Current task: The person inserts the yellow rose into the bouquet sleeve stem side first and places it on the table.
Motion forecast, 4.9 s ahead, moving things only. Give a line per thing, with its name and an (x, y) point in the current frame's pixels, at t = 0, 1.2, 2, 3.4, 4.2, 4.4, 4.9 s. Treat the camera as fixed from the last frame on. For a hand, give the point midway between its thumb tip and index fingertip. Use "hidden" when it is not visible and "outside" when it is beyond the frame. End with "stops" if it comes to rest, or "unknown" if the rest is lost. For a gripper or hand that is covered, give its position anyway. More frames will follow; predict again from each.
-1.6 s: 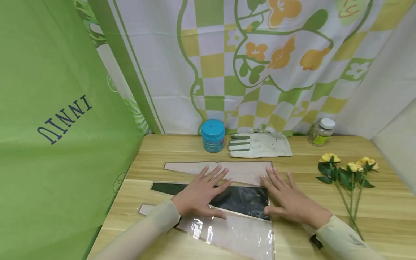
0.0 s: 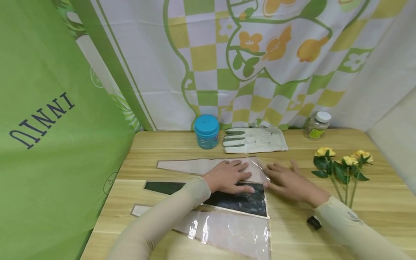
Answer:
pink bouquet sleeve: (211, 166) (208, 170) (212, 176) (209, 174) stops
yellow rose: (330, 171) (330, 171) (330, 171) (328, 174) (326, 155) (327, 138) (308, 138)
left hand: (254, 181) (255, 166) (257, 162) (254, 163) (255, 162) (256, 162) (259, 162)
right hand: (265, 175) (262, 166) (266, 163) (331, 176) (327, 156) (326, 138) (311, 138)

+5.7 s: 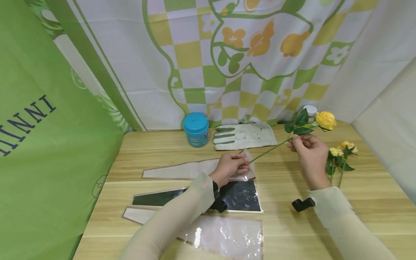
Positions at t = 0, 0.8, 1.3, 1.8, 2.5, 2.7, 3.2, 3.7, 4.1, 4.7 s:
yellow rose: (291, 138) (279, 145) (281, 144) (274, 149) (271, 150) (271, 149) (262, 151) (257, 153) (254, 153) (253, 154)
right hand: (295, 137) (286, 143) (286, 142) (279, 146) (278, 148) (279, 147) (272, 152) (267, 152) (266, 153) (278, 148)

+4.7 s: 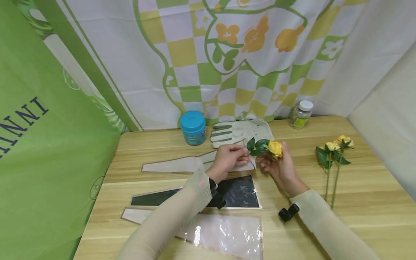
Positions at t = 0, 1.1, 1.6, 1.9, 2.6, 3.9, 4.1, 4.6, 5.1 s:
pink bouquet sleeve: (202, 162) (200, 160) (200, 160) (200, 159) (200, 160) (202, 155) stops
yellow rose: (250, 151) (247, 151) (247, 153) (249, 154) (249, 154) (214, 152) (213, 153) stops
right hand: (275, 145) (262, 149) (259, 151) (258, 153) (255, 154) (252, 157) (250, 162) (253, 151) (254, 148)

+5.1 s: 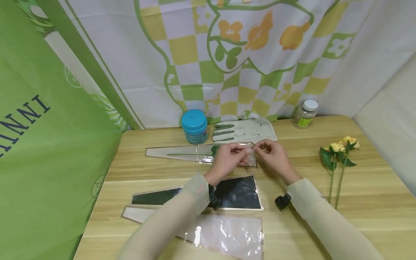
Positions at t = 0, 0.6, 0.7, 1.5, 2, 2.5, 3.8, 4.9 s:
black bouquet sleeve: (222, 193) (222, 193) (222, 193) (200, 188) (196, 185) stops
left hand: (249, 149) (211, 163) (211, 163) (230, 204) (231, 198) (238, 200) (244, 180) (243, 180)
right hand: (257, 148) (256, 148) (256, 146) (253, 199) (254, 193) (256, 190) (245, 182) (327, 165)

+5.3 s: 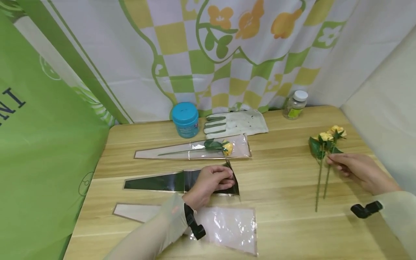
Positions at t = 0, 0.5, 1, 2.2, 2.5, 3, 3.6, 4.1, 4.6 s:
yellow rose: (322, 156) (320, 155) (318, 155) (292, 137) (292, 142) (288, 147) (272, 154) (267, 160) (258, 165)
left hand: (234, 172) (233, 172) (233, 172) (239, 170) (240, 169) (242, 169) (241, 167) stops
right hand: (327, 157) (322, 153) (317, 154) (301, 133) (302, 138) (296, 144) (281, 151) (276, 156) (268, 160)

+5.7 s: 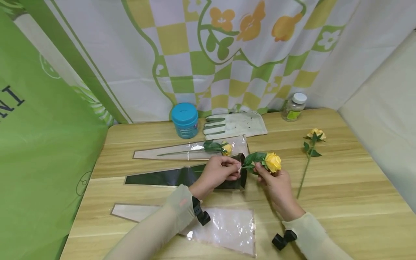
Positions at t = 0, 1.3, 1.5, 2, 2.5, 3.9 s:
yellow rose: (249, 165) (244, 163) (244, 163) (244, 163) (244, 167) (200, 168)
right hand: (258, 164) (264, 162) (268, 160) (260, 166) (255, 169) (246, 170)

